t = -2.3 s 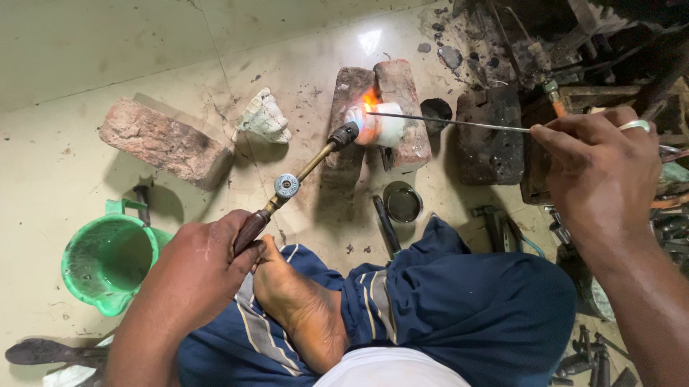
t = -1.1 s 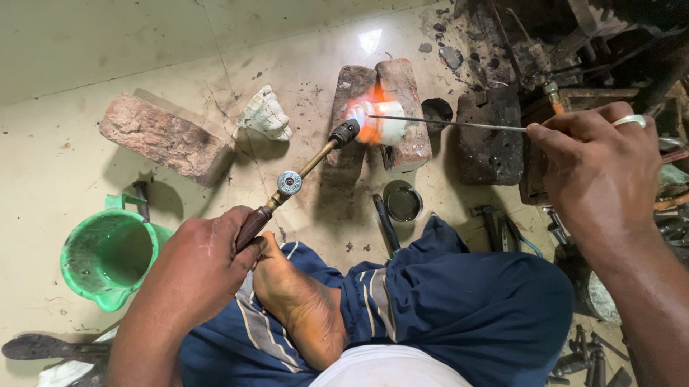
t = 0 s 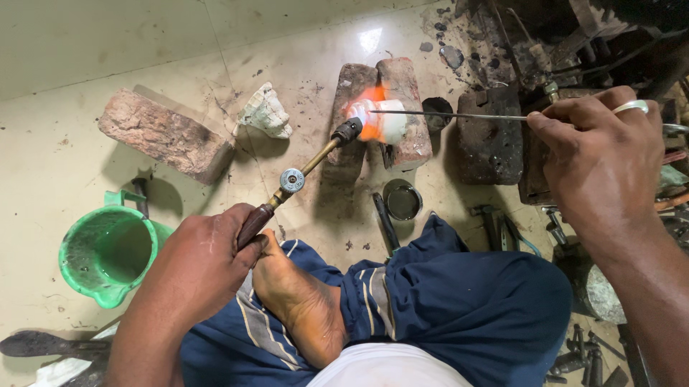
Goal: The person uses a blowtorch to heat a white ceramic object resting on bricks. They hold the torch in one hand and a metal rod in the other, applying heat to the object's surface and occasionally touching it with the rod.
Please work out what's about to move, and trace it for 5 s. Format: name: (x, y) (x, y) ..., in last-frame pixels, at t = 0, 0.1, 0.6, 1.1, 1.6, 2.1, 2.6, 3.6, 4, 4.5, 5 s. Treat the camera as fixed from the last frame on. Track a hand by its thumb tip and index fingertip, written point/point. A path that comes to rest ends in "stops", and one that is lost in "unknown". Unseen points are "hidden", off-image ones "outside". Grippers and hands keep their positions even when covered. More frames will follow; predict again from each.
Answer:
brass blowtorch: (292, 181) (292, 180) (292, 180) (291, 181) (291, 181) (282, 180) (283, 183) (282, 185) (284, 185) (287, 182) (264, 167)
left hand: (269, 242)/(256, 221) (268, 244)/(253, 223) (269, 243)/(255, 220) (269, 244)/(252, 224) (268, 244)/(252, 226) (261, 243)/(243, 227) (260, 245)/(245, 225) (261, 248)/(246, 223) (261, 247)/(247, 226) (263, 246)/(251, 224) (250, 233)/(240, 209)
right hand: (547, 133)/(540, 122) (547, 130)/(541, 124) (550, 129)/(542, 123) (547, 126)/(541, 121) (549, 128)/(539, 123) (545, 131)/(540, 126) (540, 125)/(536, 125) (532, 125)/(533, 121) (534, 122)/(533, 121) (540, 124)/(535, 123) (553, 150)/(541, 132)

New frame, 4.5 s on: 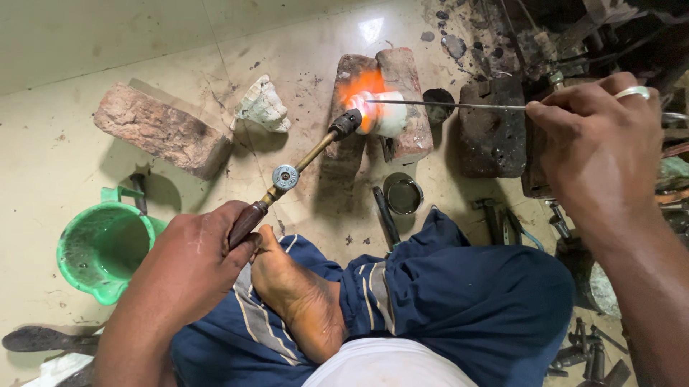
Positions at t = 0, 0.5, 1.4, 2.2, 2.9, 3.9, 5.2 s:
brass blowtorch: (285, 177) (261, 163) (270, 200) (277, 200) (276, 200) (278, 199) (269, 197)
thin metal rod: (482, 106) (491, 113) (471, 140) (453, 162) (446, 172) stops
left hand: (261, 242)/(249, 220) (248, 230)/(237, 204) (254, 255)/(245, 231) (258, 256)/(249, 230) (256, 256)/(248, 236) (258, 254)/(251, 226) (253, 253)/(243, 233)
right hand: (545, 116)/(539, 115) (558, 143)/(546, 124) (532, 164)/(519, 151) (509, 199)/(502, 188) (496, 212)/(491, 199) (488, 216)/(486, 204) (487, 218)/(483, 205)

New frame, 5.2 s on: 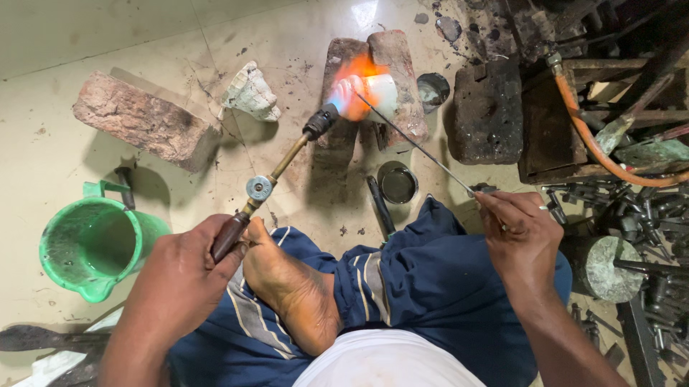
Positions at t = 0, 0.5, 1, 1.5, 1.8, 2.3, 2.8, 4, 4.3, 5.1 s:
right hand: (483, 206)/(478, 193) (483, 202)/(479, 189) (485, 207)/(483, 193) (486, 210)/(483, 195) (486, 207)/(484, 191) (486, 206)/(483, 193) (489, 211)/(486, 196) (496, 203)/(493, 191) (500, 200)/(497, 185) (504, 198)/(501, 188)

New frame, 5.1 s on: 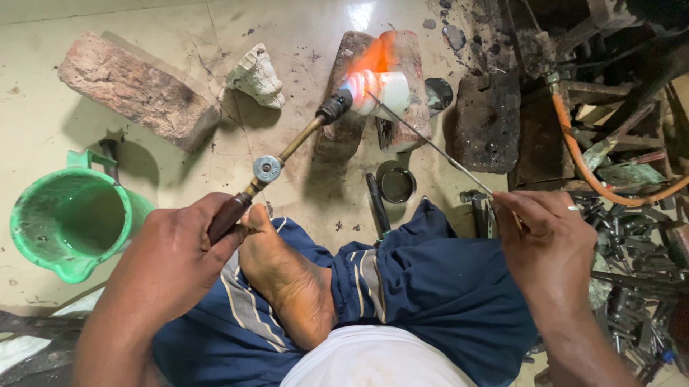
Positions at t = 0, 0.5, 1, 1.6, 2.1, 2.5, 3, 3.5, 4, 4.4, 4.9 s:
brass blowtorch: (267, 169) (264, 168) (248, 159) (219, 150) (263, 224) (275, 238) (218, 232) (222, 219) (276, 172) (281, 173) (286, 173)
thin metal rod: (452, 161) (452, 160) (452, 161) (397, 213) (363, 225) (395, 239) stops
metal tweezers: (487, 219) (487, 219) (487, 219) (487, 219) (487, 219) (487, 219) (487, 219) (487, 219) (484, 219) (492, 211) (422, 140)
left hand: (245, 234)/(231, 206) (241, 234)/(228, 206) (229, 224)/(219, 199) (224, 218)/(207, 202) (251, 282)/(231, 247) (273, 290)/(254, 258) (234, 274)/(213, 256) (246, 257)/(229, 244) (289, 218)/(274, 215) (292, 221)/(279, 213) (295, 218)/(280, 209)
right hand: (503, 204)/(501, 194) (500, 202)/(499, 193) (502, 202)/(501, 192) (437, 262)/(434, 247) (383, 279)/(378, 245) (307, 286)/(311, 247) (331, 224)/(342, 179) (473, 235)/(480, 226) (468, 224)/(474, 216) (482, 222)/(484, 206) (424, 159)/(425, 145)

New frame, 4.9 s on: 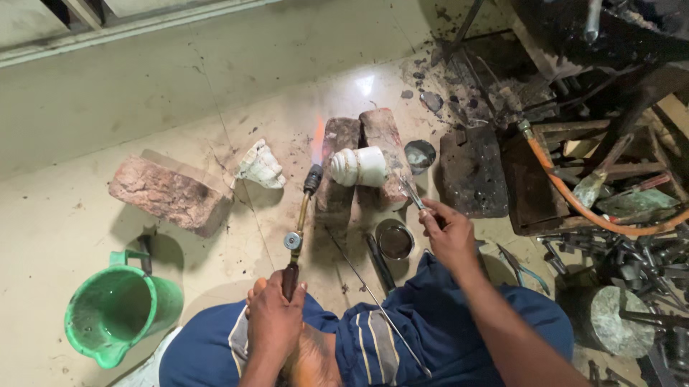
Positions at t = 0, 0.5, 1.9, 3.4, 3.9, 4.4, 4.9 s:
brass blowtorch: (294, 241) (302, 235) (292, 241) (298, 248) (297, 255) (267, 263) (262, 272)
metal tweezers: (415, 196) (399, 206) (420, 219) (410, 180) (410, 190) (436, 206) (417, 246)
left hand: (305, 283)/(291, 275) (308, 277)/(297, 270) (299, 283)/(284, 271) (303, 292)/(292, 283) (301, 300)/(288, 289) (278, 308)/(257, 292) (276, 314)/(266, 306)
right hand: (422, 211)/(422, 198) (403, 213)/(404, 201) (426, 232)/(426, 221) (417, 190)/(415, 179) (417, 200)/(415, 189) (443, 216)/(444, 205) (431, 247)/(425, 248)

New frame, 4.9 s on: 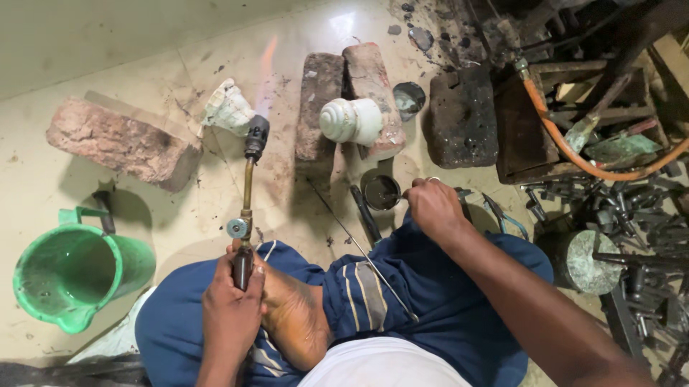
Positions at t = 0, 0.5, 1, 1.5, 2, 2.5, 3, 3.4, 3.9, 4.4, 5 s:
brass blowtorch: (241, 228) (250, 225) (250, 223) (254, 220) (256, 220) (256, 220) (257, 219) (259, 217) (290, 219) (283, 210) (275, 207)
metal tweezers: (403, 197) (408, 192) (411, 191) (386, 120) (379, 118) (379, 118) (379, 118) (391, 225) (382, 231) (370, 239) (364, 236)
left hand: (260, 270)/(248, 262) (264, 265)/(248, 255) (265, 264)/(253, 257) (268, 262)/(250, 247) (269, 261)/(246, 244) (269, 262)/(250, 246) (268, 262)/(244, 243) (270, 263)/(248, 247) (271, 281)/(260, 255) (262, 278)/(246, 235) (254, 277)/(240, 237)
right hand: (416, 199)/(409, 199) (420, 196)/(416, 198) (429, 198)/(430, 189) (406, 129)/(405, 116) (395, 126)/(396, 113) (397, 129)/(396, 116) (396, 128)/(395, 115) (411, 239)/(394, 222) (314, 235)/(321, 189) (268, 209)/(280, 207) (259, 211)/(270, 196)

